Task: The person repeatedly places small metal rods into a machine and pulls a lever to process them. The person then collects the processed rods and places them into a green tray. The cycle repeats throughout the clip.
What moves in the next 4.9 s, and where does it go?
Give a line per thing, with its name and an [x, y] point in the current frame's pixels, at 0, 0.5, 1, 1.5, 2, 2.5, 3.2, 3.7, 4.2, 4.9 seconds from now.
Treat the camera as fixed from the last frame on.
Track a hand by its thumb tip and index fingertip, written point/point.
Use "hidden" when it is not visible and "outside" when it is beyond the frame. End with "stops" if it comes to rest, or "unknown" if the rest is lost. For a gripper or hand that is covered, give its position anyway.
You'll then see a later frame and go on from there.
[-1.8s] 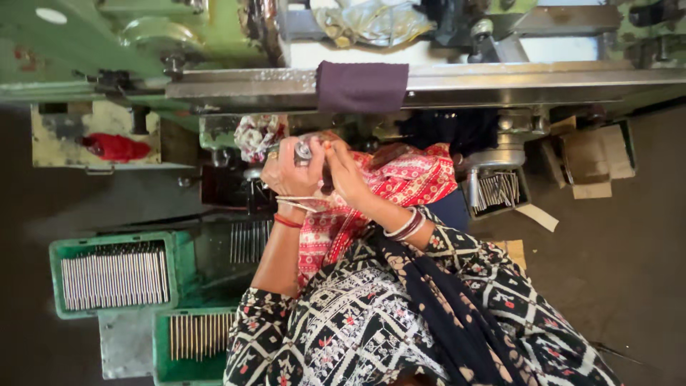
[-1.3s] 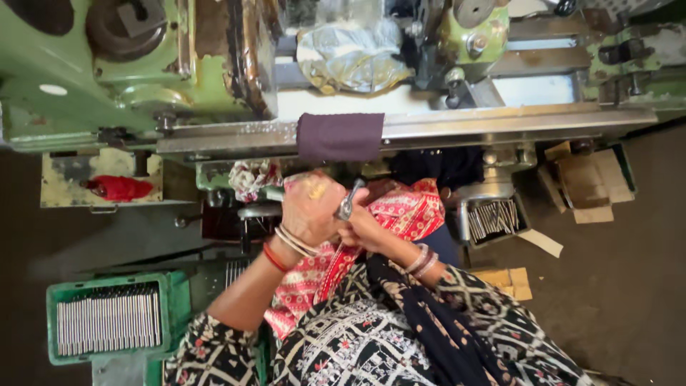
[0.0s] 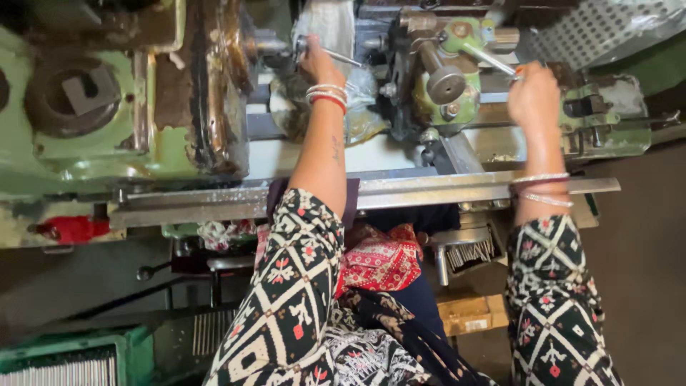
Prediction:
steel rod: [330, 54] [328, 44] [322, 43] [323, 45] [317, 38] [317, 38] hidden hidden hidden hidden
steel rod: [335, 47] [336, 57] [329, 58] [327, 62] [290, 78] [219, 109] [177, 260] [152, 349] [169, 335] [225, 349]
metal clamp collar (lathe dog): [299, 46] [296, 42] [290, 44] [286, 46] [285, 39] [285, 39] hidden hidden hidden hidden
metal clamp collar (lathe dog): hidden hidden hidden hidden hidden [202, 107] [227, 261] [232, 268] [235, 263] [290, 216]
small metal key: [516, 75] [534, 64] [506, 91] [512, 88] hidden hidden hidden [258, 262] [294, 256] [339, 248]
machine lever with black knob: [491, 60] [505, 53] [484, 65] [490, 60] [489, 51] stops
left hand: [307, 24]/[316, 35] [298, 22]/[313, 29] [284, 22]/[301, 24] [278, 22]/[293, 24] [348, 46]/[336, 53] [225, 122]/[192, 104] [239, 260]/[217, 255] [248, 264]/[223, 258] [248, 261]/[234, 258] [250, 309]/[245, 296]
right hand: [518, 76]/[520, 75] [534, 60]/[531, 62] [511, 87]/[511, 82] [521, 85]/[516, 63] [577, 186]/[579, 179] [460, 207]/[458, 196] [245, 238]/[251, 246] [248, 249]/[255, 257] [260, 240]/[262, 243] [309, 212]/[313, 213]

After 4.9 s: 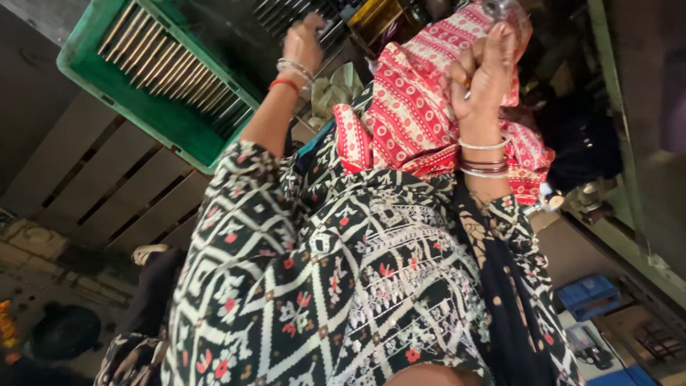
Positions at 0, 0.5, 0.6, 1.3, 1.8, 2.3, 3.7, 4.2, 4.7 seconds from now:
steel rod: [327, 59] [303, 46] [303, 46] [303, 46] [303, 46] [303, 46] hidden hidden hidden
steel rod: hidden hidden hidden [133, 30] outside hidden outside outside outside
metal clamp collar (lathe dog): [496, 7] [513, 3] [511, 4] outside outside hidden outside outside outside
small metal key: [468, 94] [481, 88] [481, 91] hidden hidden hidden [585, 160] outside hidden
left hand: [313, 28]/[324, 11] [201, 68]/[198, 75] [222, 94]/[218, 97] [148, 1]/outside outside outside outside outside outside
right hand: [504, 28]/[499, 33] [513, 29]/[513, 20] [514, 30]/[513, 22] outside outside outside [582, 157]/[577, 152] outside outside

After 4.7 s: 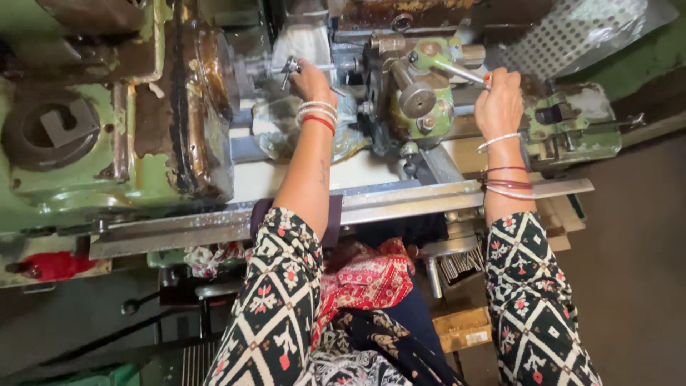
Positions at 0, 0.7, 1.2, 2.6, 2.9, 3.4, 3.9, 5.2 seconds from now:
steel rod: [319, 66] [319, 66] [319, 66] hidden hidden [314, 95] [317, 81] [288, 85]
steel rod: [325, 84] [326, 77] [325, 78] [308, 69] [308, 77] [309, 90] [310, 72] [306, 66]
metal clamp collar (lathe dog): [268, 68] [268, 68] [268, 68] hidden hidden hidden hidden [266, 90]
metal clamp collar (lathe dog): [290, 68] [290, 61] [287, 62] [273, 62] [275, 68] [275, 79] [274, 72] hidden
left hand: [294, 51]/[297, 63] [292, 49]/[297, 58] [290, 50]/[294, 60] [277, 42]/[281, 46] [280, 49]/[286, 57] [278, 63]/[287, 73] [271, 55]/[282, 55] [303, 93]/[275, 72]
right hand: [490, 87]/[491, 79] [493, 88]/[495, 79] [493, 90]/[495, 79] [485, 97]/[490, 90] [497, 78]/[496, 73] [498, 79]/[498, 73] [499, 77]/[497, 75] [499, 202]/[505, 186]

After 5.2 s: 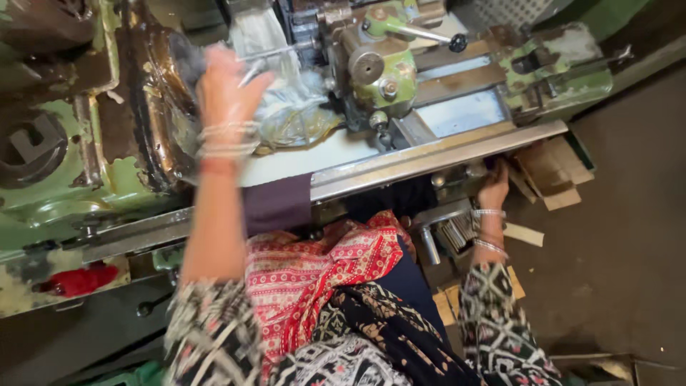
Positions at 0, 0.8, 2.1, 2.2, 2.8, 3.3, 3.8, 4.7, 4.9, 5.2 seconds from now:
steel rod: [250, 75] [199, 332] [251, 331] [255, 337] [255, 337] [255, 337] [255, 337] [255, 337] [255, 337] hidden
metal clamp collar (lathe dog): [227, 84] [228, 285] [266, 243] [270, 239] [272, 232] [277, 229] [264, 254] [259, 259] [254, 256] [253, 235]
left hand: [268, 81]/[236, 64] [233, 285]/[212, 285] [243, 328]/[242, 322] [233, 339]/[233, 331] outside outside outside outside unknown
right hand: [490, 164]/[495, 147] [249, 258]/[249, 261] [282, 237]/[286, 238] [284, 238]/[289, 238] [287, 233]/[290, 234] [285, 241]/[292, 247] [277, 248]/[282, 252] [272, 251]/[274, 255] [268, 248]/[273, 254] [267, 235]/[276, 245]

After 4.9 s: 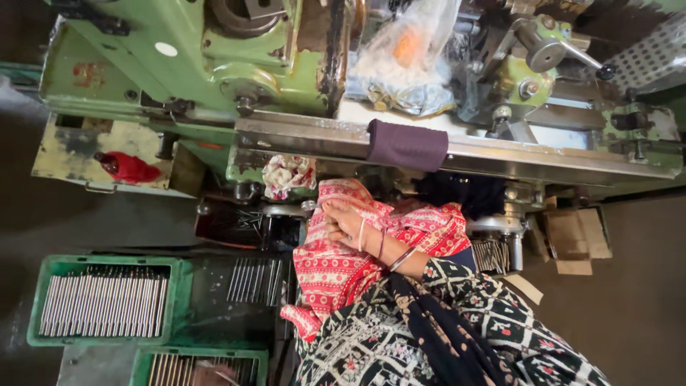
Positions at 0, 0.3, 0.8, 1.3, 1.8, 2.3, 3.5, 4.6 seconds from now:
steel rod: hidden [247, 237] [339, 224] [359, 214] [351, 232] hidden hidden [415, 46]
metal clamp collar (lathe dog): [310, 206] [323, 185] [339, 185] [356, 210] hidden hidden [395, 24] [395, 23]
small metal key: hidden hidden hidden [397, 239] hidden hidden [577, 85] [576, 85]
machine lever with black knob: [580, 56] [580, 56] [580, 56] [580, 56] [580, 56] [580, 56] [559, 62] [559, 63]
right hand: [325, 204]/[327, 212] [335, 190]/[340, 203] [356, 191]/[349, 192] [368, 197]/[365, 211] [377, 255]/[396, 270] [541, 103]/[540, 105] [584, 77]/[587, 75] [583, 76]/[584, 78]

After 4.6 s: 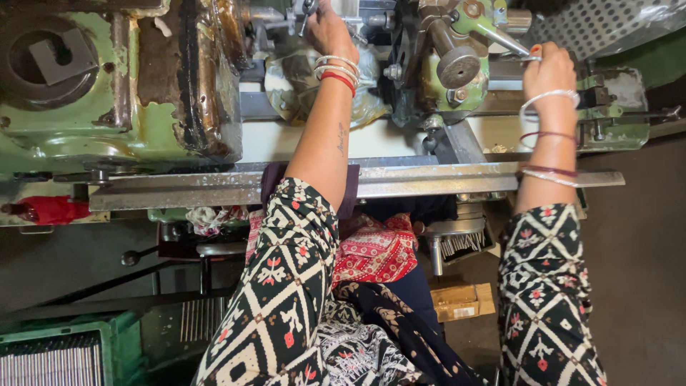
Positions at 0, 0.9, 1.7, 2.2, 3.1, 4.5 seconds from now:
steel rod: [345, 19] [337, 46] [334, 41] [334, 41] [194, 100] [161, 322]
steel rod: [332, 38] [329, 28] [329, 21] [329, 20] [331, 20] hidden
metal clamp collar (lathe dog): [309, 9] [296, 21] [292, 19] [288, 19] [293, 20] hidden
metal clamp collar (lathe dog): [292, 17] hidden hidden hidden [165, 94] [206, 280]
small metal key: [530, 59] [535, 51] [521, 76] [590, 98] hidden hidden
left hand: outside outside/[308, 1] outside outside [198, 110]/[164, 90] [223, 284]/[206, 275]
right hand: [535, 49]/[537, 50] [544, 44]/[537, 53] [524, 75]/[527, 72] [595, 90]/[604, 67] [466, 212]/[469, 203] [220, 281]/[225, 288]

